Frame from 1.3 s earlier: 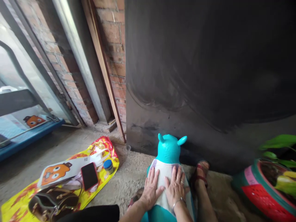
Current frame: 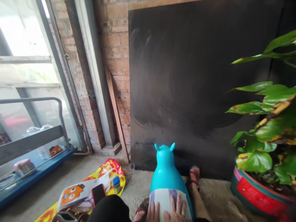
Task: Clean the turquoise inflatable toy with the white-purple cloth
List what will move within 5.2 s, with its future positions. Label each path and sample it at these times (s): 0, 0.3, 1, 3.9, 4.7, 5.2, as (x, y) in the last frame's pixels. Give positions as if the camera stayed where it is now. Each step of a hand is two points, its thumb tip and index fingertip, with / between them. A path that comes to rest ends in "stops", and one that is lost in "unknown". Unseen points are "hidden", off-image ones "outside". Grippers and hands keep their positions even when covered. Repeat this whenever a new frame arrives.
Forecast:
white-purple cloth: (167, 205) (168, 207) (170, 210) (166, 198) (168, 203) (168, 183)
right hand: (168, 210)/(173, 197) (168, 210)/(172, 196) (169, 208)/(171, 195) (164, 196)/(161, 184) (175, 185)/(177, 175) (175, 175)/(176, 169)

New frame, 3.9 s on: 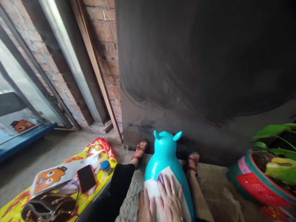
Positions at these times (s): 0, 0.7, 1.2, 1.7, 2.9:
white-purple cloth: (163, 195) (165, 203) (165, 177) (168, 192) (166, 210)
left hand: (151, 160)/(149, 158) (158, 162)/(155, 157) (166, 175)/(158, 162) (167, 197)/(165, 179) (155, 173)/(151, 167)
right hand: (160, 194)/(158, 179) (174, 182)/(177, 169) (176, 169)/(177, 160) (178, 200)/(180, 190) unknown

